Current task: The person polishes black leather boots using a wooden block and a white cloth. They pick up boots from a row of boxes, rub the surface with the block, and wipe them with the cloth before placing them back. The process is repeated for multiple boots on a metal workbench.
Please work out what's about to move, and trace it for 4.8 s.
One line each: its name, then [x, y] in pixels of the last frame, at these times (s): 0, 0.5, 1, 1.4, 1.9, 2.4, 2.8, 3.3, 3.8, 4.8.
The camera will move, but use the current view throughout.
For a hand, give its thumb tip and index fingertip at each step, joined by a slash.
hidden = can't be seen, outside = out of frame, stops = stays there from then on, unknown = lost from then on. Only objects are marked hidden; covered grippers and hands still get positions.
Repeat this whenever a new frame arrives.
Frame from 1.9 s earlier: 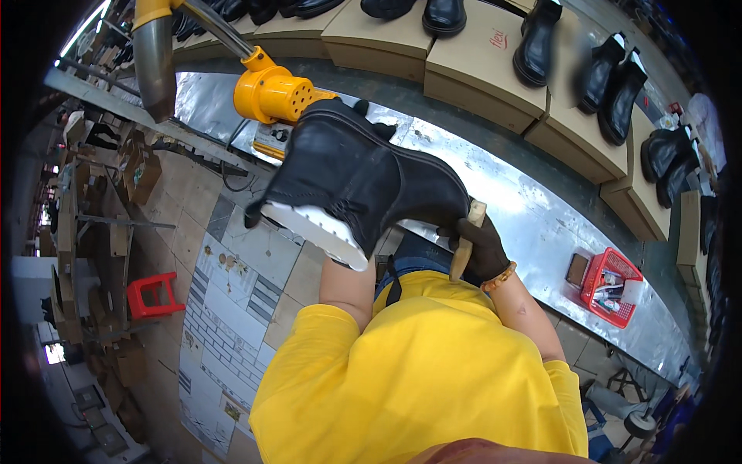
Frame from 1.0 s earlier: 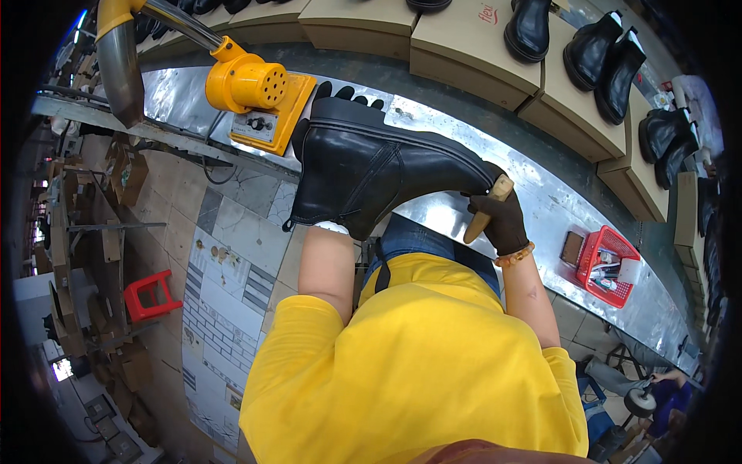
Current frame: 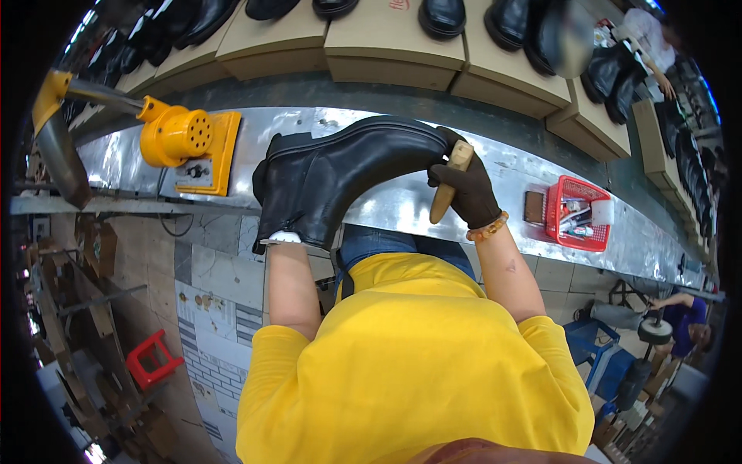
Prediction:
black leather ankle boot: [336, 174] [358, 155] [360, 137] [389, 125] [408, 133] [379, 122] [372, 77] [475, 81] [525, 146] [514, 182]
wooden polishing block: [450, 182] [470, 175] [481, 174] [484, 198] [483, 216] [458, 215] [432, 203] [480, 218] [489, 231] [584, 225]
left hand: [273, 157]/[287, 138] [302, 158]/[313, 144] [292, 143]/[313, 139] [313, 119]/[336, 153] [337, 113]/[357, 140] [352, 126]/[367, 108] [350, 86]/[370, 77] [454, 68]/[470, 78] [523, 130]/[529, 148] [521, 174]/[524, 180]
right hand: [435, 169]/[434, 134] [463, 147]/[454, 128] [485, 136]/[470, 131] [490, 156]/[480, 163] [485, 179]/[474, 177] [447, 190]/[453, 171] [409, 186]/[416, 159] [483, 192]/[486, 181] [508, 188]/[509, 184] [589, 222]/[589, 212]

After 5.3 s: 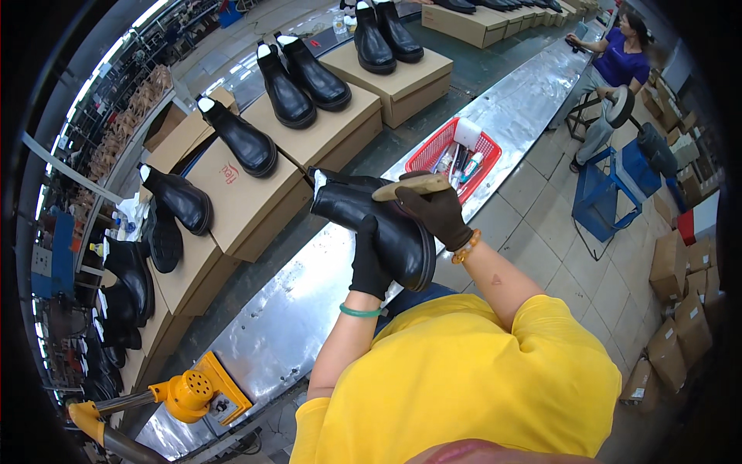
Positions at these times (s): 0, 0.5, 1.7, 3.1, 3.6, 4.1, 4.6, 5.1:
black leather ankle boot: [377, 220] [367, 225] [277, 240] [192, 153] [205, 150] stops
wooden polishing block: [410, 187] [407, 180] [402, 198] [380, 262] stops
left hand: [368, 217]/[387, 209] [360, 220]/[380, 211] [275, 257]/[289, 233] [228, 157]/[203, 165] [243, 166]/[214, 176] [162, 211]/[138, 222] [178, 238]/[157, 245] [174, 250]/[148, 254]
right hand: [402, 194]/[404, 180] [398, 188]/[398, 178] [396, 202]/[394, 192] [377, 269]/[376, 257] stops

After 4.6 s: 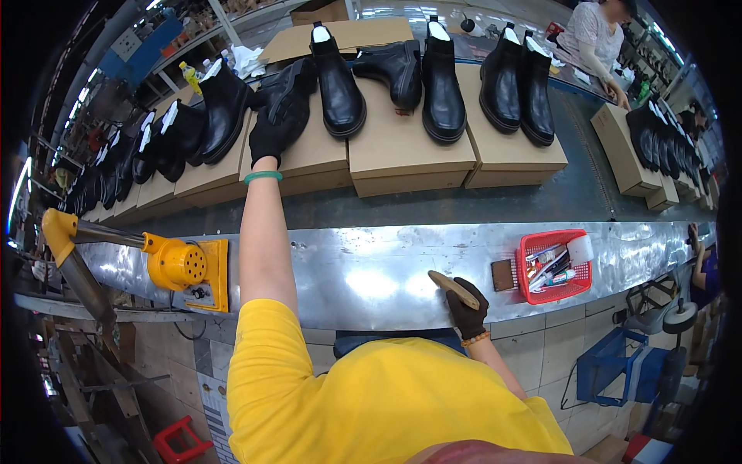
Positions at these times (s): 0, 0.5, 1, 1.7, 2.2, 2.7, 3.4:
black leather ankle boot: [284, 95] [273, 107] [273, 120] [273, 120] [273, 120] [262, 110] [250, 211]
black leather ankle boot: [337, 86] [337, 86] [335, 80] [332, 78] [318, 79] stops
left hand: [293, 118]/[265, 106] [283, 125]/[254, 109] [364, 117]/[331, 91] [354, 118]/[315, 87] [336, 100]/[305, 77] [261, 124]/[249, 126] [239, 276]/[237, 251]
right hand: [448, 294]/[455, 281] [446, 292]/[453, 281] [445, 293]/[452, 282] [444, 292]/[451, 280] [441, 294]/[449, 282] [437, 292]/[448, 279] [411, 102]/[438, 98]

